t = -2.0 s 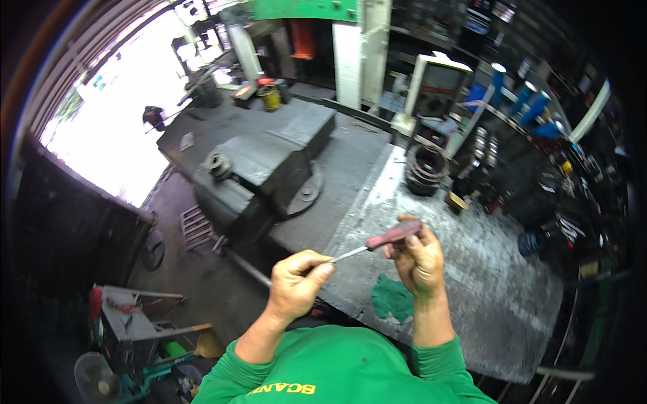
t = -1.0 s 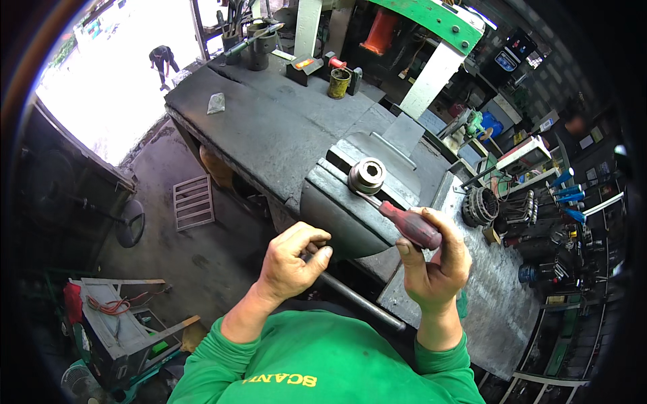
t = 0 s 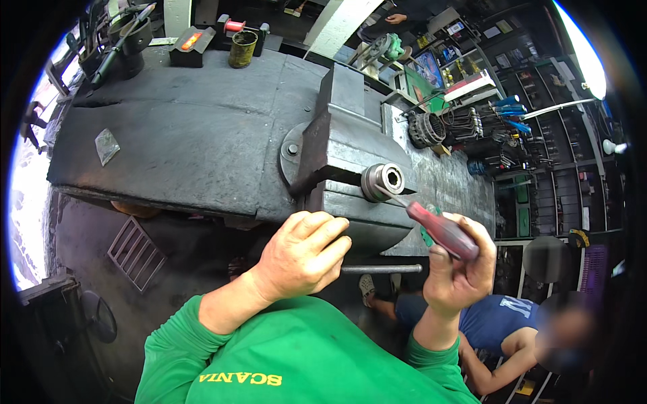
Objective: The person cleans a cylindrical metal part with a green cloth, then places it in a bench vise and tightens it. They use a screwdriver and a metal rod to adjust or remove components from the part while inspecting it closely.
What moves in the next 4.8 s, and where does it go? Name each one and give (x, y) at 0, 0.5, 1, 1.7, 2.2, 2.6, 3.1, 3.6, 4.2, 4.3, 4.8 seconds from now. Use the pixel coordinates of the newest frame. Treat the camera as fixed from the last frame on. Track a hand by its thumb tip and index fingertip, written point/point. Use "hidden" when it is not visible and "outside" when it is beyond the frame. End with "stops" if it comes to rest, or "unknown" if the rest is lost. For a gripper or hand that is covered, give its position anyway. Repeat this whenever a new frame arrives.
short screwdriver with worn maroon handle: (423, 215) (407, 202) (393, 180) (386, 177) (412, 209) (388, 271) (419, 287) (441, 283) (451, 247) (455, 239) (431, 240)
left hand: (336, 257)/(342, 240) (334, 262)/(343, 240) (336, 263)/(345, 243) (334, 259)/(345, 243) (331, 258)/(341, 241) (347, 288)/(353, 260) (419, 282)/(415, 279) (445, 273)/(442, 270) (459, 254)/(454, 241) (460, 240)/(457, 234) (436, 240)/(431, 237)
right hand: (424, 247)/(461, 216) (401, 220)/(443, 195) (391, 181)/(421, 163) (381, 175)/(408, 159) (403, 226)/(439, 209) (388, 309)/(417, 285) (410, 302)/(419, 285) (435, 290)/(436, 283) (448, 257)/(444, 250) (453, 253)/(449, 242) (459, 236)/(455, 225)

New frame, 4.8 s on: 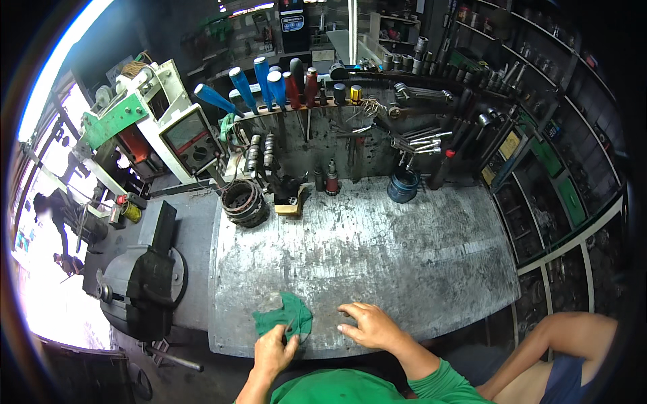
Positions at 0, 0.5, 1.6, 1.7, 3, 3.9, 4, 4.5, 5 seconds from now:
short screwdriver with worn maroon handle: (283, 338) (309, 350) (283, 327) (281, 326) (268, 309) (232, 268) (227, 268) (249, 297) (257, 299)
long flat screwdriver with glossy red handle: (294, 103) (294, 103) (294, 103) (294, 103) hidden (307, 273) (299, 279) (299, 313) (307, 313)
left hand: (296, 337)/(287, 334) (316, 354)/(307, 346) (281, 327)/(287, 321) (279, 325)/(286, 320) (271, 315)/(275, 306) (251, 258)/(253, 251) (245, 260)/(248, 254) (266, 293)/(269, 294) (273, 296)/(275, 295)
right hand: (339, 328)/(341, 309) (325, 343)/(325, 335) (301, 283)/(304, 274) (306, 264)/(308, 254) unknown

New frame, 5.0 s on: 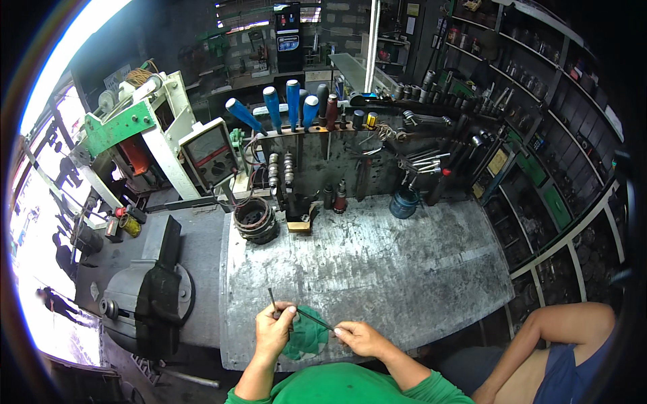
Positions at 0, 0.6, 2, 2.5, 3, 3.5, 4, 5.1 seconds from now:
short screwdriver with worn maroon handle: (276, 312) (300, 320) (302, 318) (305, 317) (303, 318) (302, 319) (293, 315) (353, 252)
long flat screwdriver with glossy red handle: (323, 324) (331, 313) (327, 304) (328, 304) (326, 303) (323, 302) (338, 305) (348, 283)
left hand: (293, 308)/(294, 308) (304, 323)/(304, 310) (276, 302)/(277, 296) (277, 301)/(277, 303) (277, 300)/(277, 303) (274, 299)/(277, 303) (285, 302)/(294, 306) (290, 314)/(289, 304)
right hand: (334, 331)/(332, 336) (331, 332)/(335, 332) (325, 327)/(325, 325) (322, 331)/(324, 324) (321, 331)/(323, 324) (320, 332)/(322, 325) (330, 317)/(336, 299) (347, 259)/(353, 249)

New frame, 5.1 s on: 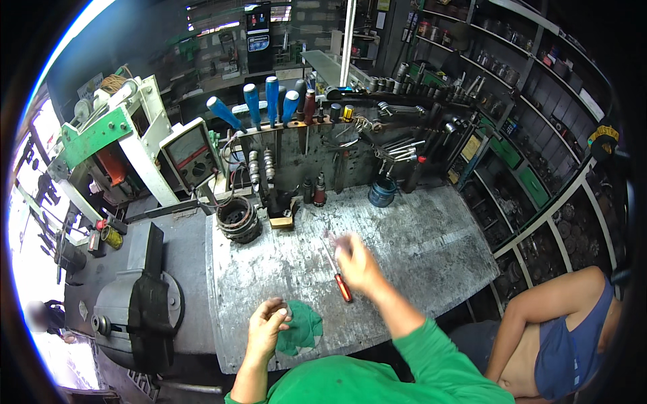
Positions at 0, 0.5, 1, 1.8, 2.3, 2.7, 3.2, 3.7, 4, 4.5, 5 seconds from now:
short screwdriver with worn maroon handle: (338, 242) (309, 108) (305, 108) (297, 116) stops
long flat screwdriver with glossy red handle: (338, 275) (338, 275) (338, 275) (338, 271) (316, 303) (289, 314) (281, 310) (270, 316) (265, 319) (233, 331) (209, 337)
left hand: (282, 310)/(280, 300) (265, 336)/(265, 329) (268, 336)/(267, 329) (302, 312)/(302, 306) (287, 299)/(283, 291) (277, 299)/(278, 292) (266, 303)/(266, 294) (253, 308)/(255, 299) (241, 309)/(238, 298) (231, 322)/(225, 313) (222, 331)/(218, 327)
right hand: (333, 249)/(338, 240) (310, 108)/(320, 100) (298, 104)/(307, 103) (340, 301)/(358, 293) (333, 325)/(329, 322) (316, 343)/(307, 334) (312, 328)/(313, 315) (307, 335)/(310, 320) (304, 337)/(308, 323) (292, 335)/(296, 314) (282, 338)/(284, 319)

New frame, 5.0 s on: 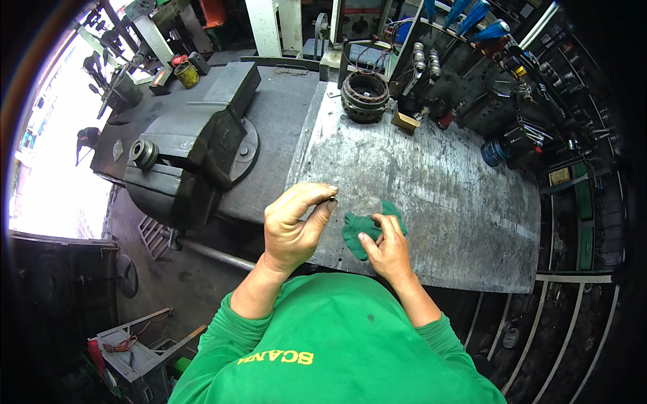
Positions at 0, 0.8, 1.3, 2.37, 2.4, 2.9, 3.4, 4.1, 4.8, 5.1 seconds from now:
long flat screwdriver with glossy red handle: (330, 200) (376, 226) (412, 240) (398, 268) (395, 270) (314, 295) (449, 222) stops
left hand: (330, 200)/(332, 192) (347, 196)/(346, 188) (371, 218)/(367, 219) (343, 281)/(340, 274) (338, 283)/(335, 278) (260, 309)/(260, 308) (333, 276)/(329, 267) (431, 296)/(423, 289) (462, 283)/(454, 275) (486, 255)/(479, 245)
right hand: (362, 236)/(374, 217) (373, 249)/(374, 238) (410, 258)/(404, 246) (413, 268)/(409, 257) (409, 269)/(407, 259) (344, 290)/(346, 287) (448, 235)/(452, 228) (522, 174)/(522, 171) (527, 174)/(527, 165) (543, 201)/(540, 198)

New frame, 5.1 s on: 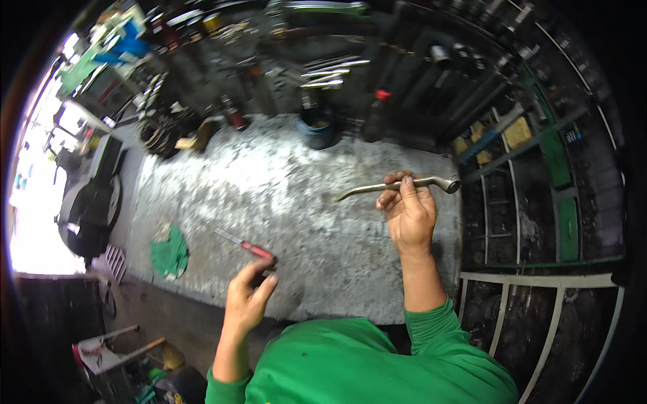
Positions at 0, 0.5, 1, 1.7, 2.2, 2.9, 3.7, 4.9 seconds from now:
bent metal wrench with flattened pry tip: (398, 186) (225, 264) (153, 290) (82, 307) (62, 263) (47, 215) stops
left hand: (273, 279)/(268, 264) (192, 299)/(191, 284) (131, 314)/(135, 297) (67, 284)/(72, 276) (62, 251)/(65, 246) (57, 207)/(55, 214) stops
right hand: (404, 178)/(394, 175) (257, 233)/(245, 240) (178, 271)/(169, 277) (136, 281)/(137, 275) (116, 268)/(119, 261) (117, 251)/(121, 246) (118, 236)/(121, 232) (115, 234)/(120, 230)

